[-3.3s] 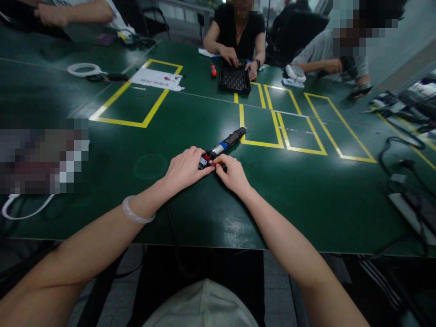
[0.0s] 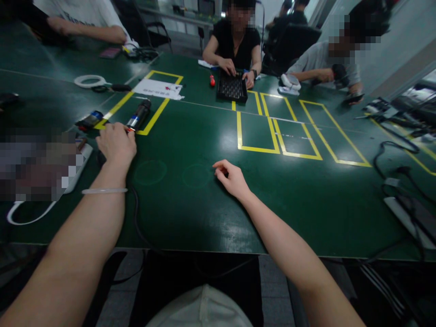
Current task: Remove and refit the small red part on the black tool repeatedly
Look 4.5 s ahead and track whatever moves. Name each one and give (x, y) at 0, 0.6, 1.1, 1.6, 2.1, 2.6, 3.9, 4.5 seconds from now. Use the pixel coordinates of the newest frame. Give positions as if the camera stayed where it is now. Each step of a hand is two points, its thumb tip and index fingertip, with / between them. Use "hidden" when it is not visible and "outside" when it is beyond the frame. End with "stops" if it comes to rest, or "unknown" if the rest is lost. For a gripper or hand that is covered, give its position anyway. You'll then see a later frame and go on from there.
black electric screwdriver: (136, 119) (137, 122) (137, 122) (137, 122) (137, 122) (137, 122) (136, 122) (145, 124)
small red part: (130, 130) (159, 131) (207, 174) stops
left hand: (136, 128)/(125, 130) (158, 132)/(160, 130) (209, 172)/(217, 160) (208, 166)/(211, 171) (210, 176)/(209, 173) (209, 173)/(207, 171) (145, 139)/(129, 138) (150, 143)/(136, 136)
right hand: (218, 171)/(213, 169) (217, 172)/(213, 169) (209, 178)/(207, 165) (209, 177)/(210, 172) stops

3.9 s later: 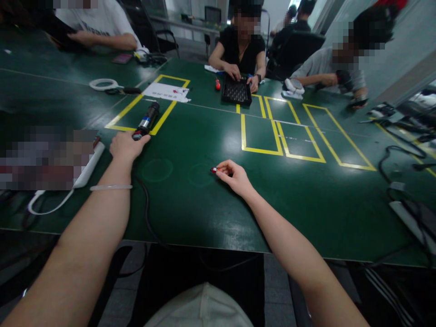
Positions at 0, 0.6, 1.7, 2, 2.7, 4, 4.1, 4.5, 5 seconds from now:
black electric screwdriver: (146, 123) (154, 124) (223, 156) (223, 155) (224, 155) (224, 155) (224, 155) (223, 153) (211, 146)
small red part: (215, 170) (214, 170) (219, 169) (219, 169) (218, 168) (219, 168) (220, 168) (212, 163) (200, 156)
left hand: (153, 138)/(138, 138) (158, 143)/(145, 135) (210, 175)/(210, 164) (211, 175)/(210, 164) (213, 174)/(211, 161) (220, 170)/(212, 156) (221, 170)/(211, 161) (214, 168)/(207, 155) (201, 159)/(194, 148)
right hand: (215, 172)/(217, 170) (215, 173)/(217, 170) (219, 174)/(223, 172) (219, 174)/(221, 169) (220, 172)/(217, 171) (223, 171)/(218, 170) (223, 171)/(218, 170) (225, 168)/(220, 164) (226, 168)/(222, 166)

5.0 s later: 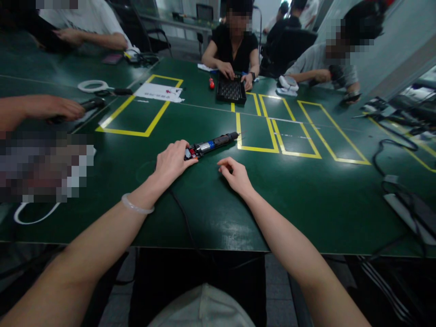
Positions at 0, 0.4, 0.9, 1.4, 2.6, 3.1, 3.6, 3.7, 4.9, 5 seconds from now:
black electric screwdriver: (205, 146) (166, 131) (142, 126) stops
small red part: (196, 156) (159, 142) (138, 138) (138, 137) (128, 131) (208, 167) (211, 171) stops
left hand: (197, 160)/(189, 149) (163, 145)/(147, 137) (143, 140)/(132, 137) (142, 140)/(133, 138) (131, 133)/(125, 131) (208, 167)/(214, 157) (212, 172)/(211, 174) (212, 172)/(211, 172) (209, 173)/(204, 178) (210, 173)/(203, 178)
right hand: (222, 167)/(218, 166) (223, 168)/(218, 168) (222, 168)/(217, 168) (221, 169)/(217, 169) (221, 169)/(217, 170) (213, 174)/(212, 167) (211, 175)/(213, 170) (212, 173)/(214, 168) (213, 177)/(212, 173) (213, 177)/(212, 173)

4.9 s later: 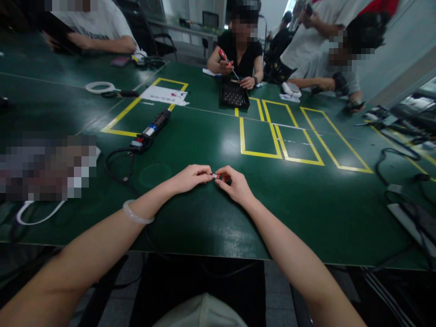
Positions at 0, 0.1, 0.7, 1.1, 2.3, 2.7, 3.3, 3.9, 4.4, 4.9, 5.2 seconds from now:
black electric screwdriver: (150, 131) (150, 131) (150, 131) (149, 130) (212, 156) (220, 161) (221, 162) (215, 158) (166, 135) (149, 127) (148, 128)
small red part: (215, 176) (215, 176) (217, 173) (216, 175) (217, 174) (217, 176) (215, 177) (204, 168) (160, 146) (144, 140) (144, 140)
left hand: (213, 177)/(207, 182) (213, 178)/(206, 182) (154, 142)/(131, 132) (154, 146)/(133, 145) (208, 176)/(198, 167) (216, 181)/(206, 173) (217, 180)/(209, 169) (206, 172)/(197, 162) (164, 148)/(149, 144) (148, 143)/(137, 131) (148, 142)/(141, 138)
right hand: (217, 181)/(215, 177) (217, 181)/(215, 177) (218, 178)/(218, 174) (218, 179)/(218, 174) (217, 179)/(220, 176) (217, 181)/(218, 177) (217, 178)/(215, 180) (225, 173)/(220, 171) (223, 175)/(220, 176) stops

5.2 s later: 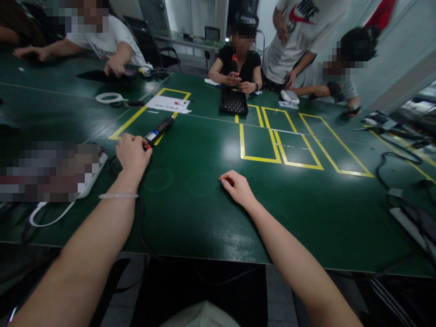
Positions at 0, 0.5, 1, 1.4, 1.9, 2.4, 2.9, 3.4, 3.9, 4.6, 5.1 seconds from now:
black electric screwdriver: (153, 135) (152, 134) (150, 134) (150, 134) (157, 136) (157, 136) (157, 136) (157, 136) (154, 136) (179, 143) (215, 160)
small red part: (148, 146) (144, 143) (141, 142) (144, 140) (159, 139) (215, 175) (216, 177) (216, 178) (215, 178) (217, 179) (219, 177)
left hand: (151, 148)/(145, 144) (149, 146)/(145, 144) (147, 144)/(142, 143) (145, 142)/(141, 142) (159, 140)/(160, 139) (213, 178)/(213, 173) (215, 180)/(215, 175) (214, 177)/(213, 176) (153, 150)/(134, 147) (178, 162)/(170, 154) (211, 180)/(205, 168)

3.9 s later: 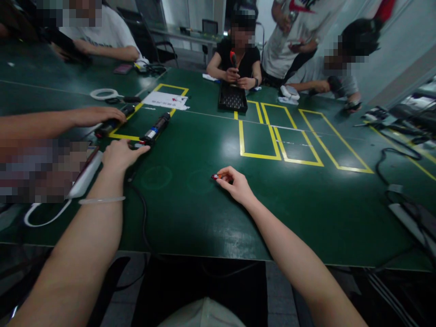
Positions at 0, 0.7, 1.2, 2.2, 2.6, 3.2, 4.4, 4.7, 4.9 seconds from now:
black electric screwdriver: (152, 134) (178, 140) (215, 157) (224, 162) (224, 161) (206, 151) (149, 131) stops
small red part: (215, 176) (217, 177) (219, 175) (216, 177) (218, 175) (196, 161) (142, 143) (140, 140) (139, 137)
left hand: (151, 148)/(132, 145) (177, 160)/(169, 152) (211, 178)/(204, 166) (214, 184)/(210, 169) (219, 178)/(210, 169) (198, 165)/(191, 156) (146, 145)/(140, 143) (143, 141)/(137, 140) (143, 138)/(140, 136)

